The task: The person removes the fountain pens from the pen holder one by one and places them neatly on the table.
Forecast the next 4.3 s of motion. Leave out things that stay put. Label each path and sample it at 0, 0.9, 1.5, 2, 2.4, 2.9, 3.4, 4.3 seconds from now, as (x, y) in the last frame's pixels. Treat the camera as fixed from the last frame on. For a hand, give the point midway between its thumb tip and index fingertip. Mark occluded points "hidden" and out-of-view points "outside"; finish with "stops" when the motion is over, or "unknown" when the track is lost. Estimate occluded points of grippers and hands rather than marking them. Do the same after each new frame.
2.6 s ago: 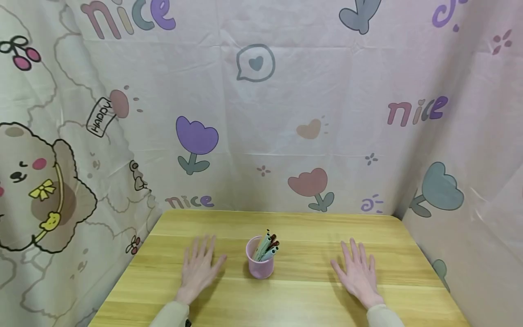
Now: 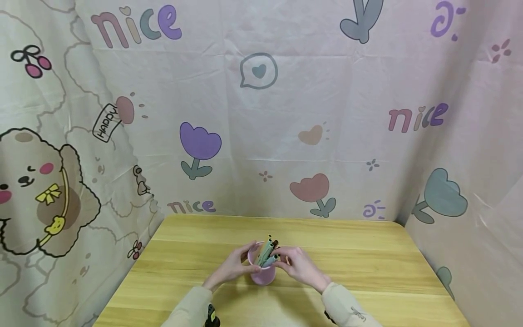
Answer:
light blue fountain pen: (270, 261) (275, 255) (290, 244) (303, 239) (312, 246) (313, 267) (311, 278) (308, 283)
right hand: (267, 264) (276, 253) (299, 239) (313, 234) (316, 231) (311, 250) (306, 261) (301, 267)

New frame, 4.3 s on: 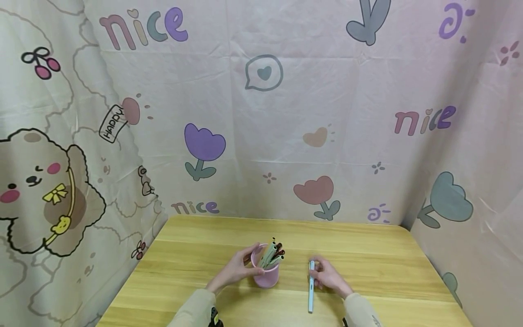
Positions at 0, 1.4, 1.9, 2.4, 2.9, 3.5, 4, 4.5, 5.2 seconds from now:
light blue fountain pen: (311, 286) (308, 291) (309, 291) (308, 292) (308, 292) (308, 293) (307, 292) (308, 299) (308, 299)
right hand: (304, 270) (303, 274) (302, 275) (300, 275) (300, 276) (300, 275) (301, 272) (298, 262) (284, 260)

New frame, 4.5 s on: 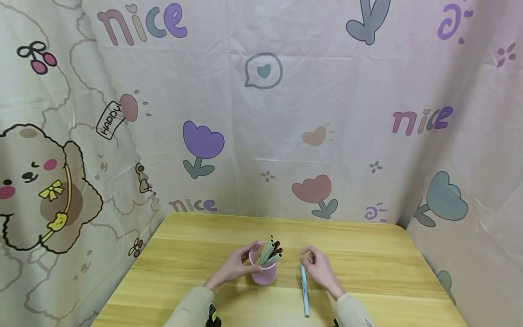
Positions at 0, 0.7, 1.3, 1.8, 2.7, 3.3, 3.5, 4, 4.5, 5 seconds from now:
pale green fountain pen: (273, 260) (273, 260) (273, 260) (273, 260) (273, 261) (274, 259) (276, 259) (280, 255) (285, 250) (292, 245)
right hand: (296, 260) (282, 258) (277, 260) (274, 260) (271, 262) (273, 261) (275, 258) (282, 251) (290, 244) (300, 238)

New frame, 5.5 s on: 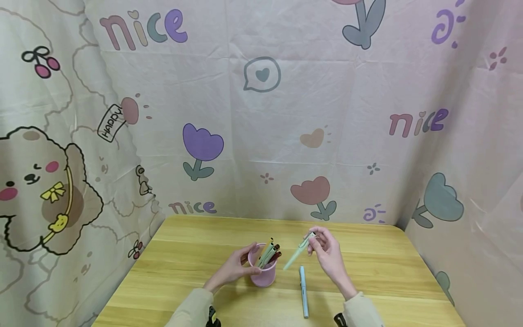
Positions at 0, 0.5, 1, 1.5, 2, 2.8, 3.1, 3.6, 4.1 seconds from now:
pale green fountain pen: (298, 253) (308, 257) (317, 277) (316, 289) (314, 292) stops
right hand: (304, 237) (308, 249) (308, 259) (307, 269) (307, 276) stops

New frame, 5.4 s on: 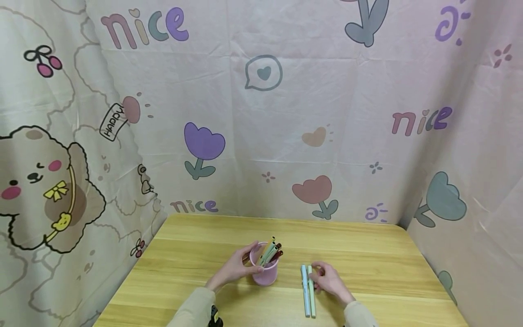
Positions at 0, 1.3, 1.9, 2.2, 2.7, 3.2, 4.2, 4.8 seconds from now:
right hand: (307, 275) (299, 260) (279, 257) (273, 256) stops

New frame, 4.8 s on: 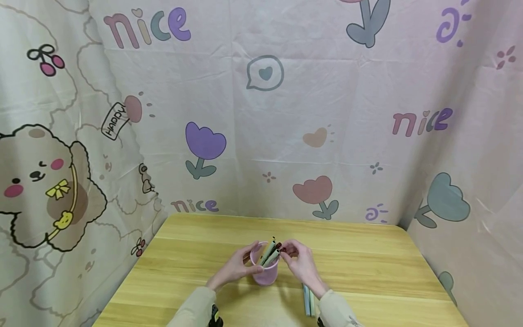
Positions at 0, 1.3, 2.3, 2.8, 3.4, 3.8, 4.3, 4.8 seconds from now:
dark red fountain pen: (281, 252) (291, 245) (305, 239) (315, 248) (320, 266) (322, 273) (324, 281) (323, 286)
right hand: (276, 255) (295, 241) (313, 234) (319, 233) (318, 246) (319, 252) (318, 259) (318, 264)

